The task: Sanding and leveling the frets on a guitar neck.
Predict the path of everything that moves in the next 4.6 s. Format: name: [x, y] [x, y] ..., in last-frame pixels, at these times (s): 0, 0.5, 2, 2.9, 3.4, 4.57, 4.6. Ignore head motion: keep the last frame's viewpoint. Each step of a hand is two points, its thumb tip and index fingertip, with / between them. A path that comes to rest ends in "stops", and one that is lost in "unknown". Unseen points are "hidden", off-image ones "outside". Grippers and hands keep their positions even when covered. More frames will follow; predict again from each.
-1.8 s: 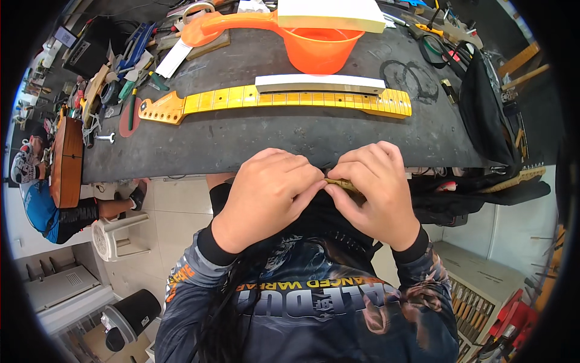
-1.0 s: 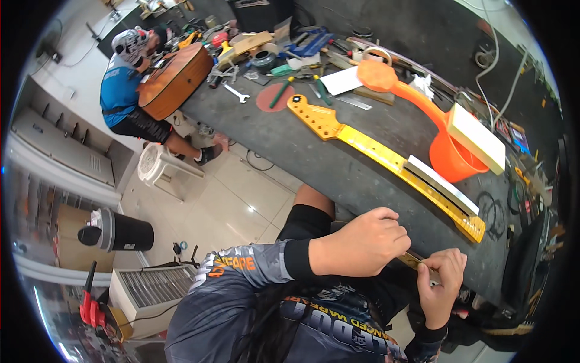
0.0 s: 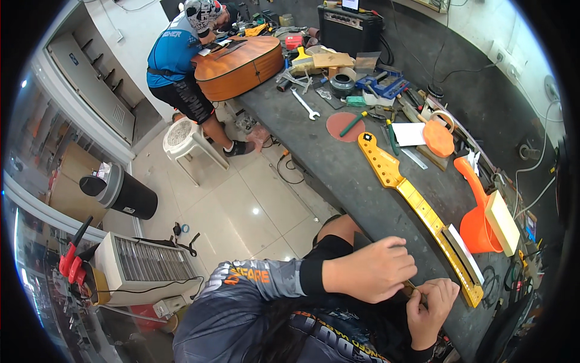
large dark sandpaper sheet: [410, 289] [417, 289] [414, 271] [409, 260] [400, 272] [389, 284] [389, 284]
left hand: [401, 281]/[402, 276] [402, 285]/[397, 280] [407, 262]/[408, 258] [411, 254]/[419, 245] [404, 254]/[419, 243] [416, 265]/[421, 248] [416, 265]/[421, 247]
right hand: [418, 293]/[421, 294] [421, 292]/[425, 293] [416, 291]/[422, 273] [410, 266]/[423, 254] [417, 262]/[424, 261] [408, 272]/[411, 278] [409, 272]/[412, 278]

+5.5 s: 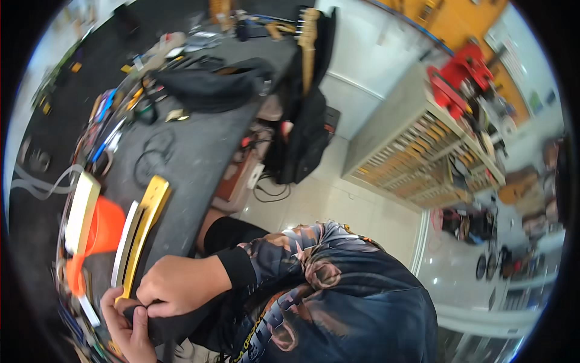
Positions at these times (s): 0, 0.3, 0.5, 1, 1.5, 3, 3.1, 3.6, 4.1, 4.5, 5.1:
large dark sandpaper sheet: [170, 325] [195, 293] [208, 283] [215, 276] [214, 274] [109, 328] [88, 325] [75, 315] stops
small sandpaper strip with tan backing: hidden hidden hidden hidden [165, 246] outside outside outside [117, 288] [121, 280] [47, 242]
metal fret leveling beam: [127, 243] [127, 243] [127, 243] [127, 243] [127, 243] [127, 243] [127, 243] [127, 243] [131, 244] [134, 243] [75, 205]
left hand: [142, 309]/[117, 285] [165, 255]/[149, 232] [181, 238]/[166, 214] [178, 239]/[162, 205] [175, 260]/[151, 229] outside outside outside [127, 291]/[107, 284] [127, 289]/[109, 276] [60, 238]/[55, 236]
right hand: [157, 315]/[161, 301] [187, 276]/[198, 265] [205, 261]/[214, 248] [214, 262]/[226, 244] [210, 263]/[217, 242] [81, 312]/[86, 310] [68, 308]/[72, 308] [138, 304]/[125, 299] [148, 217]/[130, 206] [147, 212]/[138, 206] [81, 157]/[84, 155]

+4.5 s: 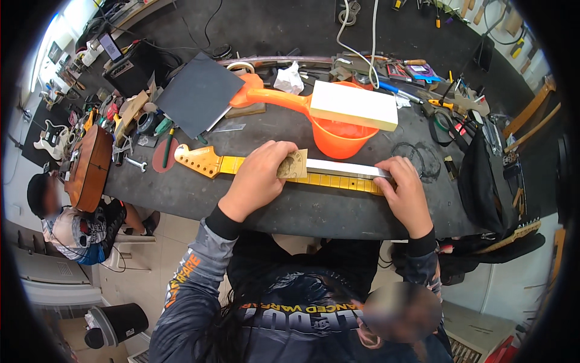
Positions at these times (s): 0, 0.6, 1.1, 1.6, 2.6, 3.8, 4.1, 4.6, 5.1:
small sandpaper strip with tan backing: [293, 164] [287, 50] [212, 124] [213, 176] [222, 177] [243, 195] [243, 191] [251, 196] [254, 193]
metal fret leveling beam: [340, 170] [349, 85] [352, 92] stops
yellow maple guitar neck: [299, 177] [299, 177] [299, 177] [291, 168] [296, 176] stops
left hand: [281, 171]/[291, 149] [304, 70]/[298, 60] [198, 95]/[232, 101] [186, 160]/[230, 152] [198, 170]/[225, 152] [225, 211]/[225, 201] [218, 208]/[220, 202] [229, 221]/[231, 213] [228, 206]/[228, 197]
right hand: [380, 180]/[382, 168] [405, 85]/[401, 83] [398, 163]/[408, 146] [352, 194]/[357, 169] [264, 242]/[246, 225] [266, 186]/[271, 187] [268, 181]/[273, 185] [274, 179]/[279, 186] [280, 186]/[285, 189]

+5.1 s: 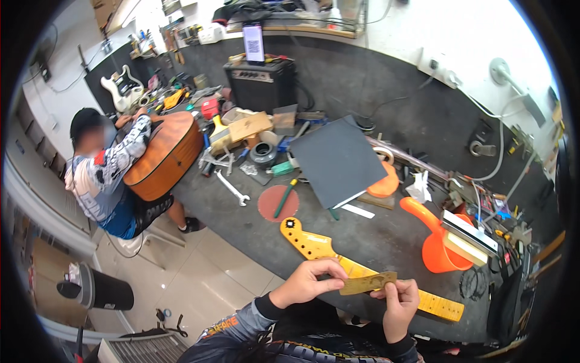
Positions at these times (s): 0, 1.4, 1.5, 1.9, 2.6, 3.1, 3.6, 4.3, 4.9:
small sandpaper strip with tan backing: [368, 283] [410, 337] [409, 351] outside outside outside outside stops
left hand: [340, 286]/[344, 279] [408, 328]/[404, 325] [411, 342]/[407, 339] outside outside outside outside stops
right hand: [391, 283]/[393, 287] [416, 356]/[418, 347] outside unknown

